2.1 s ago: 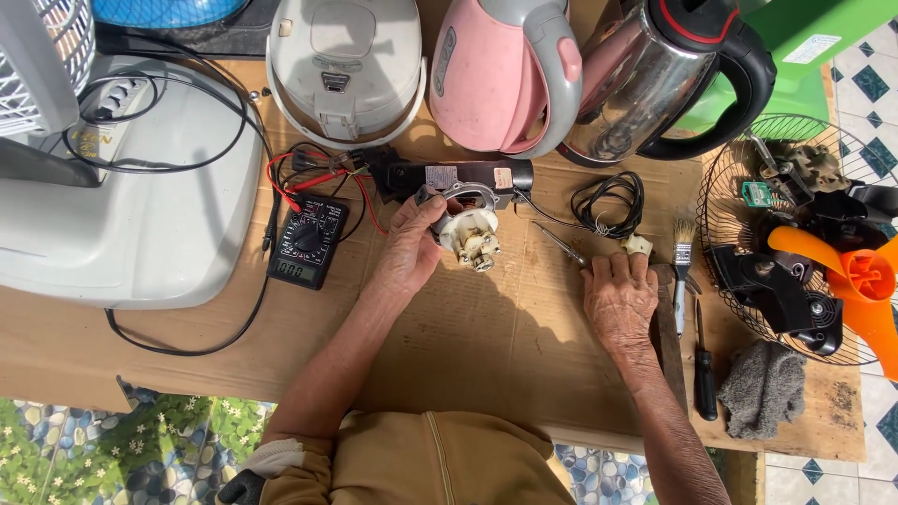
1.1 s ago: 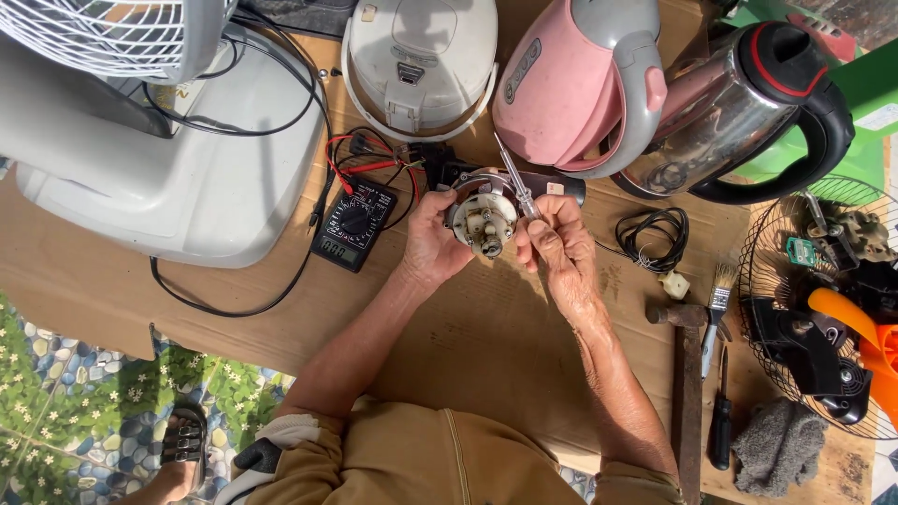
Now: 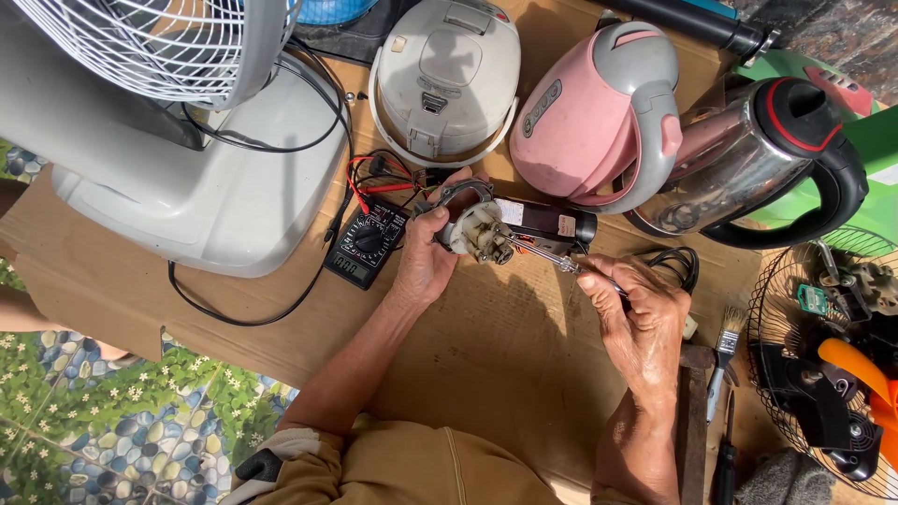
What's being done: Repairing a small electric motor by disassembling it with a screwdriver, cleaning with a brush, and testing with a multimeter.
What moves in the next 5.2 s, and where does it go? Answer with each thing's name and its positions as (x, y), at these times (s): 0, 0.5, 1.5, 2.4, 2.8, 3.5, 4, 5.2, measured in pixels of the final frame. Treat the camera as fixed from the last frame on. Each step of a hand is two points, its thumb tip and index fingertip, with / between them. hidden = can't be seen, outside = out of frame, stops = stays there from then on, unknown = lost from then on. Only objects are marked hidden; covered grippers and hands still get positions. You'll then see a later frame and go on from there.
small motor assembly with white plastic gearbox and metal bracket: (474, 224) (474, 226) (540, 205) (527, 201) (527, 206) (525, 200) (528, 199) (540, 172)
clear-handled tester screwdriver: (565, 262) (567, 261) (634, 272) (626, 271) (620, 272) (620, 269) (621, 267) (633, 246)
left hand: (446, 214)/(466, 172) (447, 211)/(464, 171) (528, 195)/(561, 142) (528, 190)/(549, 144) (534, 196)/(550, 149) (528, 184)/(549, 135) (522, 173)/(547, 147) (530, 144)/(550, 105)
right hand: (579, 277)/(582, 266) (579, 272)/(583, 261) (645, 297)/(651, 279) (634, 299)/(646, 272) (636, 294)/(632, 285) (626, 286)/(618, 296) (621, 284)/(626, 289) (630, 254)/(640, 262)

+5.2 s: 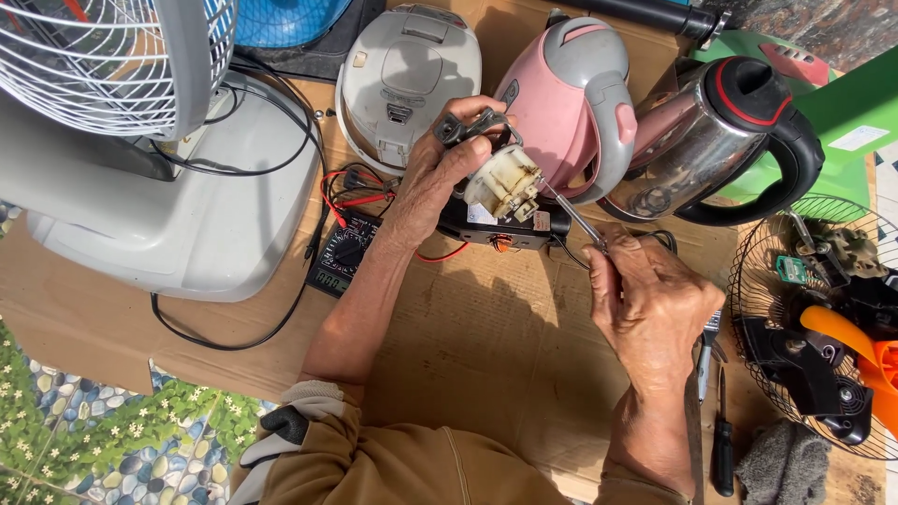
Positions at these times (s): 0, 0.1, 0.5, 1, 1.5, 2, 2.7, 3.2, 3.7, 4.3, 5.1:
small motor assembly with white plastic gearbox and metal bracket: (495, 171) (490, 175) (503, 193) (507, 190) (510, 192) (515, 195) stops
clear-handled tester screwdriver: (592, 234) (584, 234) (604, 249) (616, 244) (634, 252) (625, 256) (625, 258) (635, 248) (636, 247) (637, 250) (643, 253)
left hand: (481, 145)/(498, 106) (477, 142)/(496, 106) (498, 178)/(514, 133) (496, 171)/(516, 137) (500, 170)/(524, 129) (500, 184)/(522, 129) stops
right hand: (590, 242)/(601, 249) (600, 240)/(601, 228) (621, 260)/(602, 283) (631, 245)/(639, 233) (638, 260)/(645, 233) (645, 277)/(624, 289) (645, 273)/(620, 294) (646, 260)/(656, 242) (660, 241)/(669, 239) (653, 250)/(677, 259) (649, 258)/(666, 264)

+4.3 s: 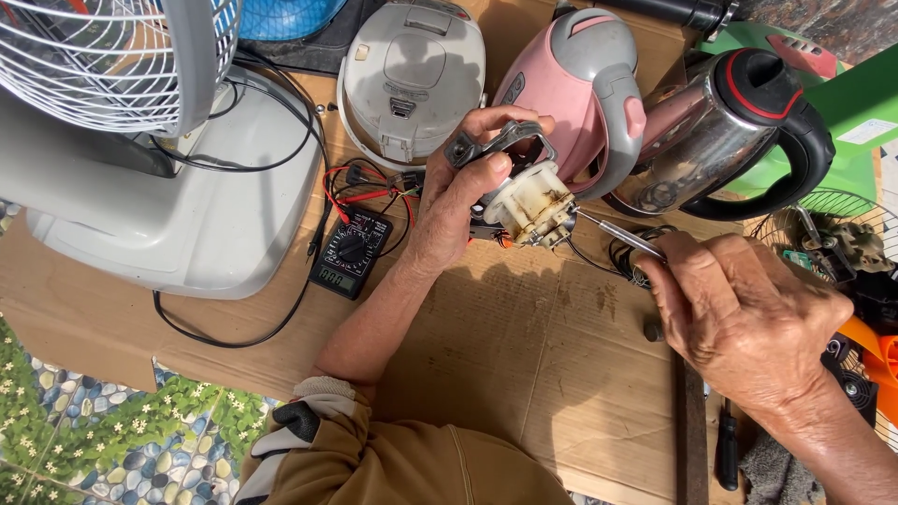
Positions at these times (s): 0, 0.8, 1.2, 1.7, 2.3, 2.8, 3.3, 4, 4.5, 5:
clear-handled tester screwdriver: (644, 245) (650, 248) (644, 244) (640, 242) (636, 244) (654, 248) (670, 258) (642, 263) (642, 265) (663, 252)
right hand: (660, 245)/(684, 254) (656, 253)/(673, 260) (657, 249)/(676, 250) (679, 234)/(678, 235) (651, 255)/(647, 255) (663, 250)/(682, 260) (670, 280)/(661, 250) (651, 288)/(657, 261) (644, 281)/(656, 255) (679, 253)/(693, 241)

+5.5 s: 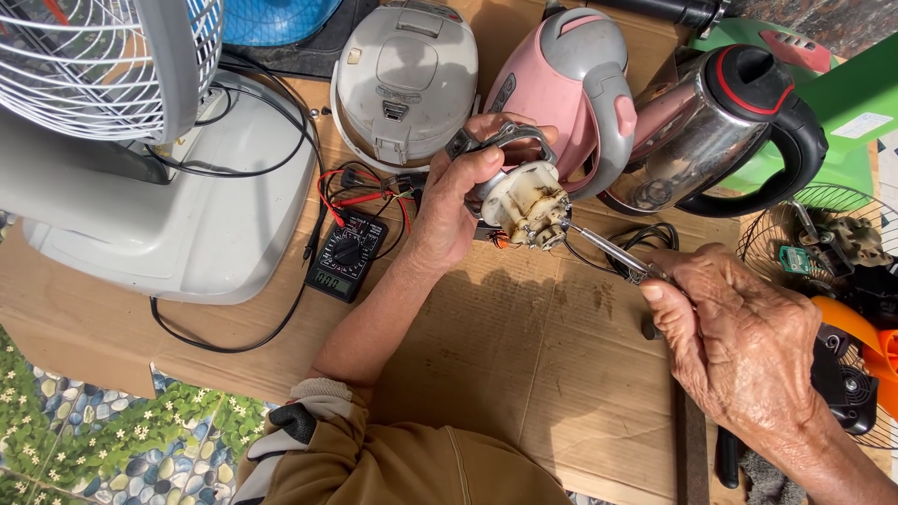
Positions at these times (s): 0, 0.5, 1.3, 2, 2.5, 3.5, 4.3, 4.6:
small motor assembly with white plastic gearbox and metal bracket: (518, 189) (519, 186) (518, 189) (519, 191) (553, 218) (565, 208) (549, 191) (549, 191)
clear-handled tester screwdriver: (637, 265) (665, 266) (649, 265) (654, 274) (640, 223) (653, 226) (627, 214) (629, 206)
left hand: (493, 165)/(524, 127) (494, 162)/(525, 124) (492, 162)/(521, 126) (494, 166)/(523, 131) (542, 181)/(564, 152) (570, 215)/(580, 147) (574, 207)/(551, 126) (572, 198)/(553, 129)
right hand: (656, 282)/(657, 271) (662, 282)/(679, 256) (654, 273)/(659, 246) (656, 290)/(666, 260) (600, 243)/(623, 219) (610, 224)/(641, 240) (598, 212)/(614, 210) (608, 205)/(614, 217)

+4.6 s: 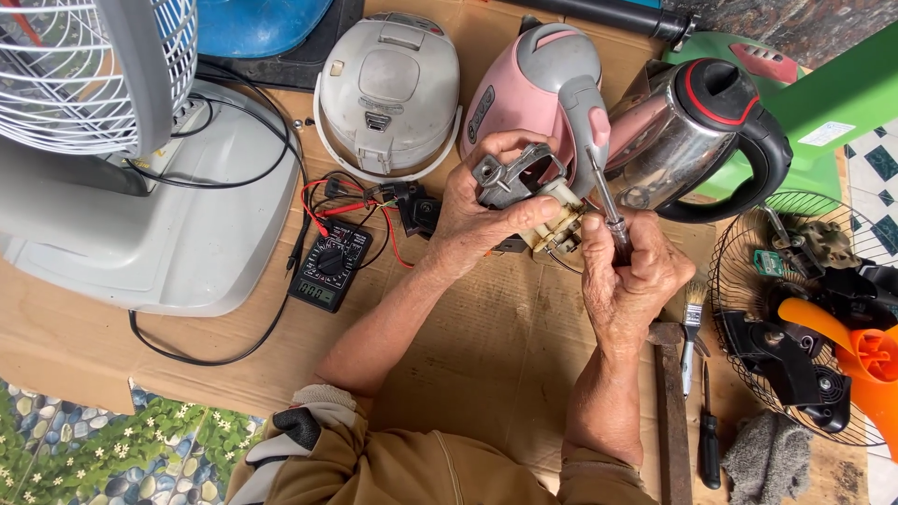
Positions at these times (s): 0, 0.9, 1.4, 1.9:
left hand: (557, 207)/(537, 142) (547, 189)/(532, 140) (560, 204)/(537, 144) (550, 209)/(537, 149)

